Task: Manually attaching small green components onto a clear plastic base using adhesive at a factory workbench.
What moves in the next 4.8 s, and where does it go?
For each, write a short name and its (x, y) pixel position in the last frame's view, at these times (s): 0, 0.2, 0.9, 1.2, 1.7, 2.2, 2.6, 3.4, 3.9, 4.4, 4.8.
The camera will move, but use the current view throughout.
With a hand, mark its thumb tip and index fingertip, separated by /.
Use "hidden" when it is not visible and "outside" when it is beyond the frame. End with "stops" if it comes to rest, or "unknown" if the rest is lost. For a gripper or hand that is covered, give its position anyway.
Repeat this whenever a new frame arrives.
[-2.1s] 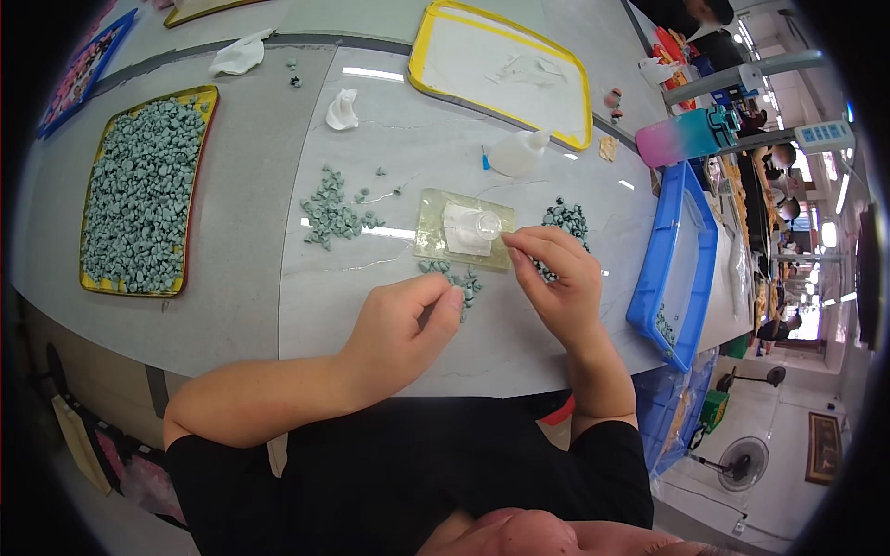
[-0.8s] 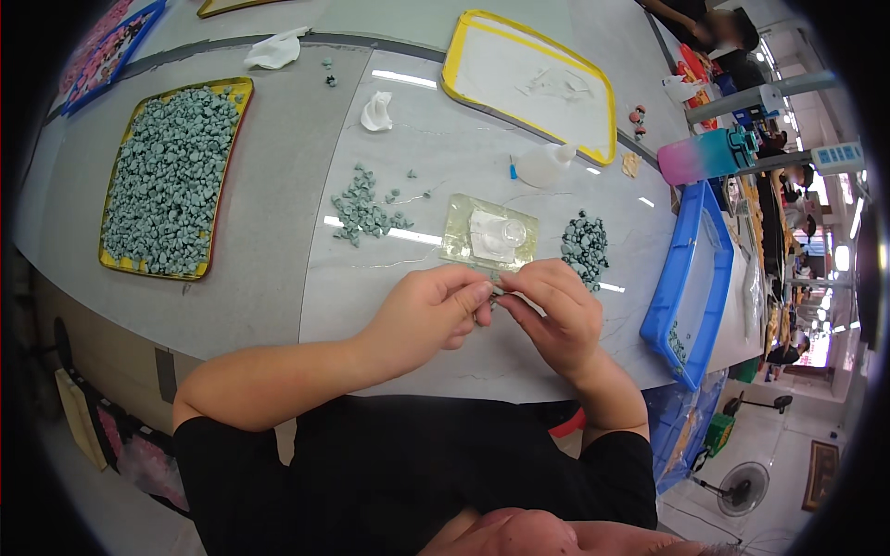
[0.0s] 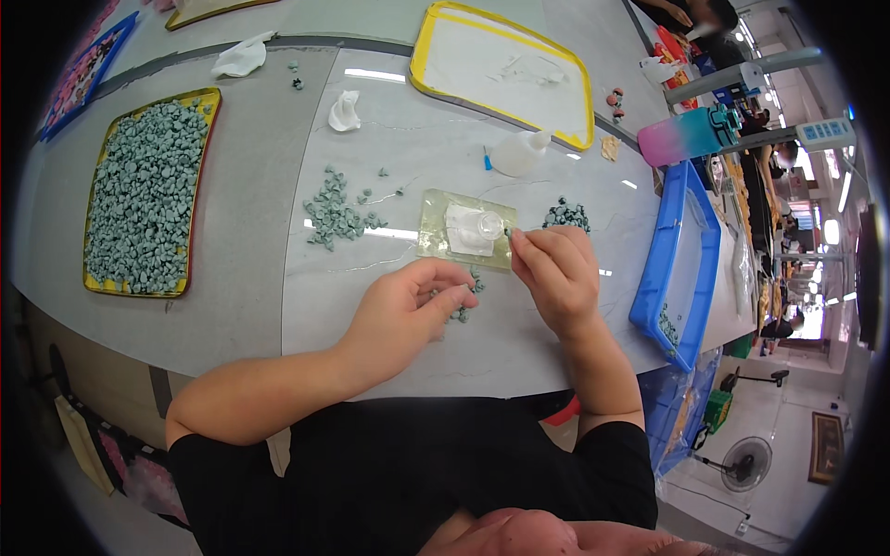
small green and black figurine piece: (508, 234) (498, 230) (495, 243) (466, 269) (452, 283) (450, 286) (452, 291) (460, 286) hidden hidden hidden
left hand: (458, 288)/(467, 282) (456, 292)/(461, 287) (437, 281)/(433, 301) (429, 273)/(431, 296) (436, 278)/(436, 298) (438, 288)/(426, 296) (443, 289)/(429, 296) (450, 297)/(442, 304) (457, 295)/(447, 300) (440, 282)/(452, 270) (464, 295)/(473, 302)
right hand: (520, 247)/(521, 236) (511, 249)/(510, 234) (499, 256)/(505, 250) (472, 281)/(479, 275) (459, 295)/(461, 290) (459, 292)/(458, 282) (456, 296)/(458, 289) (468, 294)/(465, 279) (531, 257)/(525, 240) (518, 278)/(513, 260) (482, 304)/(482, 288)

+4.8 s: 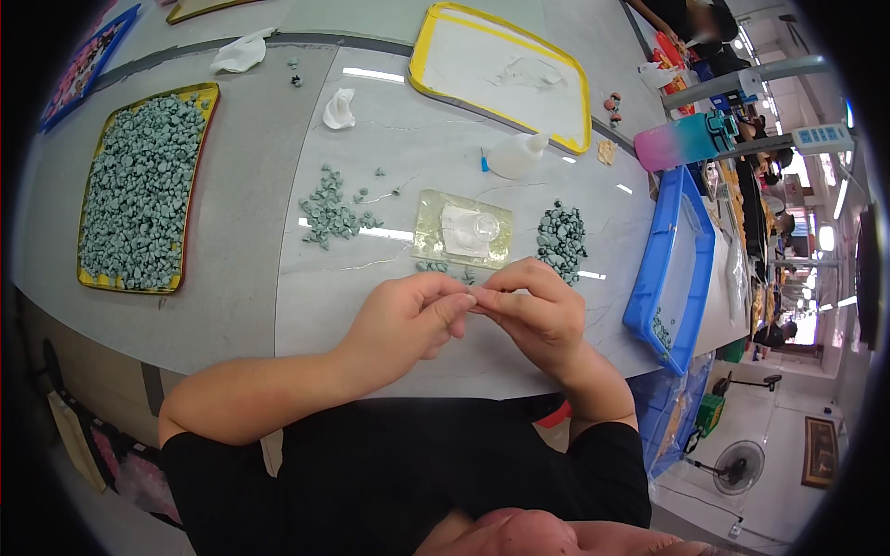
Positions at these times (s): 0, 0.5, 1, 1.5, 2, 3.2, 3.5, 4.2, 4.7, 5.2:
small green and black figurine piece: (507, 259) (501, 246) (481, 233) (482, 234) (477, 258) (450, 305) (456, 306) hidden hidden hidden
left hand: (462, 297)/(471, 304) (454, 294)/(470, 289) (450, 310)/(458, 302) (438, 293)/(448, 284) (421, 281)/(425, 296) (434, 299)/(434, 319) (441, 310)/(435, 321) (442, 293)/(432, 307) (429, 283)/(432, 265) (454, 296)/(464, 304)
right hand: (480, 306)/(481, 290) (512, 263)/(509, 248) (498, 252)/(493, 236) (499, 250)/(495, 236) (485, 268)/(484, 259) (451, 315)/(459, 314) (456, 318)/(459, 310) (492, 286)/(490, 274) (530, 250)/(527, 234) (474, 304)/(473, 287)

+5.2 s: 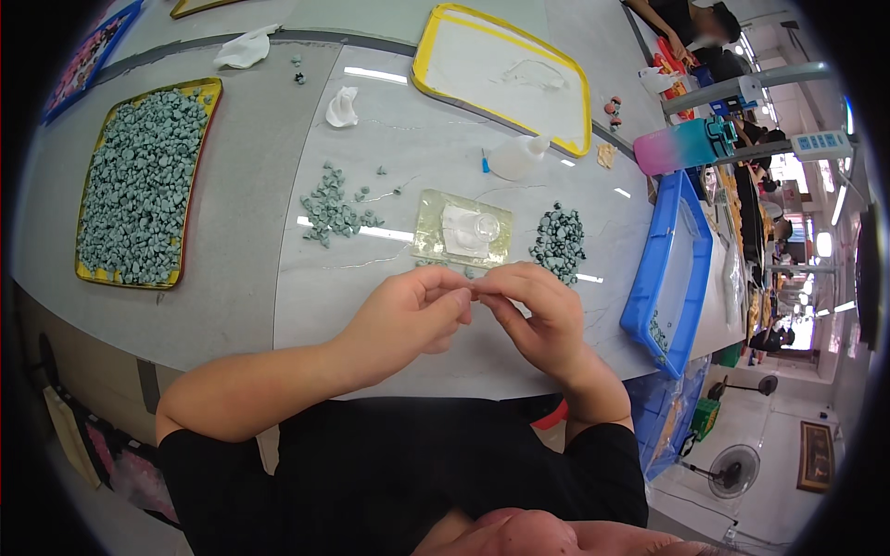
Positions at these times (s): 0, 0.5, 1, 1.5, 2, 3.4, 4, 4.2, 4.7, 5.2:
small green and black figurine piece: hidden hidden (458, 289) (462, 295) (491, 233) (470, 281) (427, 302) (421, 300) hidden hidden
left hand: (464, 291)/(473, 300) (467, 299)/(472, 313) (444, 292)/(467, 314) (450, 297)/(458, 297) (442, 300)/(453, 300) (433, 274)/(421, 305) (419, 288)/(412, 321) (406, 290)/(402, 318) (408, 305)/(390, 324) (390, 283)/(403, 263)
right hand: (483, 300)/(484, 283) (476, 312)/(479, 294) (473, 299)/(470, 288) (478, 300)/(475, 288) (504, 256)/(500, 234) (475, 291)/(477, 280) (443, 310)/(438, 306) (432, 310)/(424, 306) (498, 252)/(492, 234) (512, 259)/(505, 246)

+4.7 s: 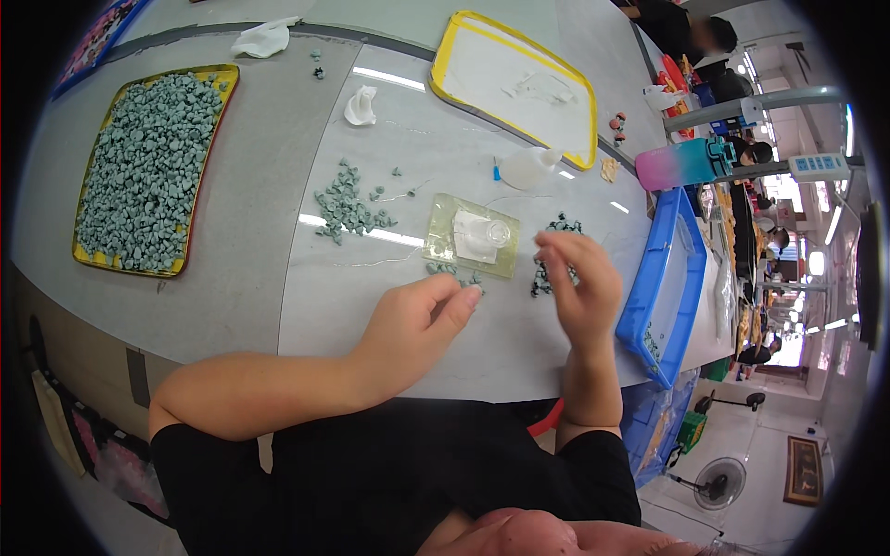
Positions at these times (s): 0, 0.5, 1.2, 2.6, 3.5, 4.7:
small green and black figurine piece: hidden hidden (494, 289) (529, 249) (495, 286) (481, 286)
left hand: (472, 300)/(449, 317) (453, 279)/(466, 261) (489, 287)/(493, 302) (469, 287)/(475, 267) (476, 274)/(474, 296) (471, 291)/(471, 304)
right hand: (546, 256)/(544, 240) (547, 264)/(542, 251) (505, 304)/(507, 287) (530, 262)/(536, 253) (504, 299)/(509, 287) (488, 292)/(492, 285)

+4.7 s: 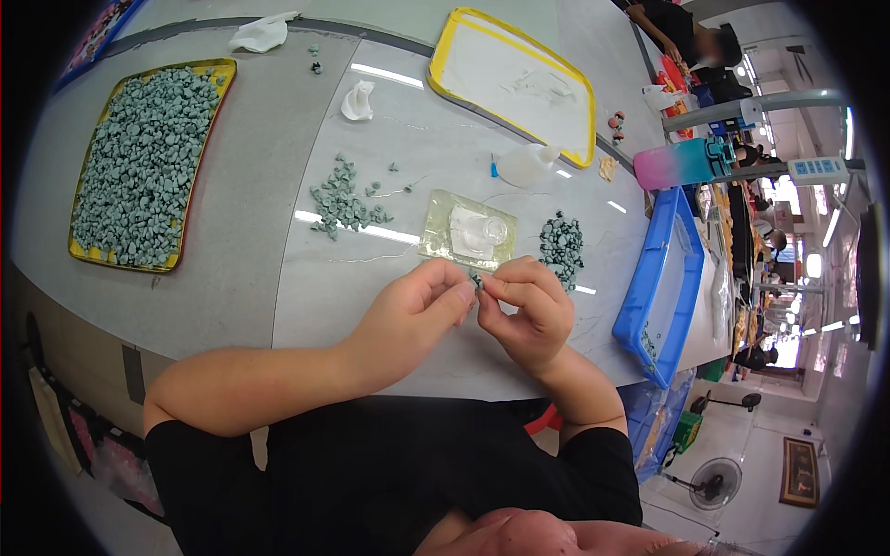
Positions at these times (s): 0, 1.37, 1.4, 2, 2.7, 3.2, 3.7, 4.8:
small green and black figurine piece: hidden hidden hidden hidden (565, 264) (554, 258) hidden (520, 236)
left hand: (466, 287)/(466, 300) (470, 278)/(462, 312) (472, 279)/(465, 311) (486, 294)/(472, 311) (451, 231)/(467, 223) (483, 261)/(494, 264) (511, 297)/(503, 319) (480, 295)/(486, 292)
right hand: (484, 289)/(488, 280) (487, 295)/(488, 279) (487, 295)/(489, 279) (514, 291)/(511, 276) (567, 271)/(565, 256) (555, 268)/(558, 254) (521, 300)/(518, 285) (531, 256)/(531, 243)

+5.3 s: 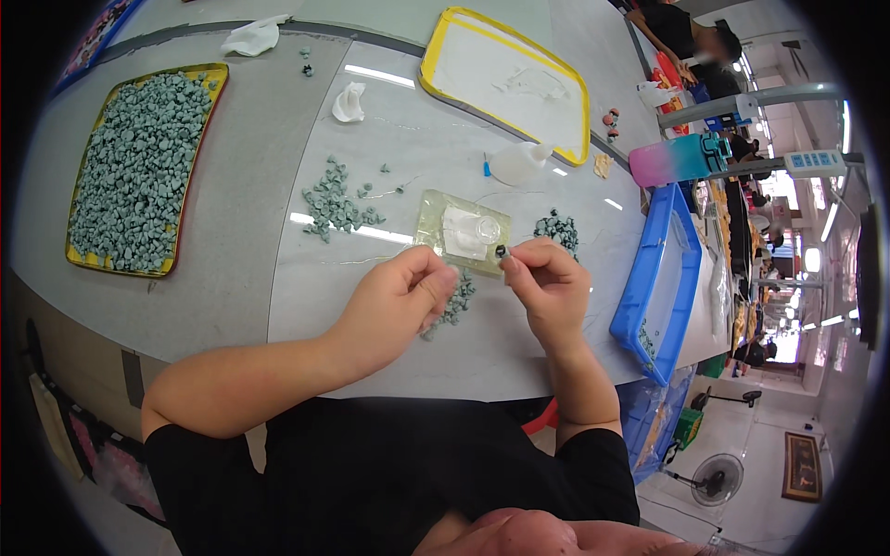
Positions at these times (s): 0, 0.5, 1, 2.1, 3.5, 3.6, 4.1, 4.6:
small green and black figurine piece: (501, 252) (472, 279) (452, 285) (461, 294) (468, 281) (468, 280) hidden hidden
left hand: (453, 277)/(449, 293) (454, 262)/(429, 301) (446, 262)/(427, 308) (447, 281)/(438, 310) (458, 296)/(460, 304) (458, 295)/(460, 303) (458, 296)/(452, 316) (459, 307)/(474, 287)
right hand: (506, 264)/(509, 259) (478, 289)/(487, 282) (461, 297)/(463, 293) (463, 301)/(468, 289) (470, 292)/(474, 278) (470, 292)/(474, 278) (535, 257)/(530, 237) (548, 250)/(548, 237)

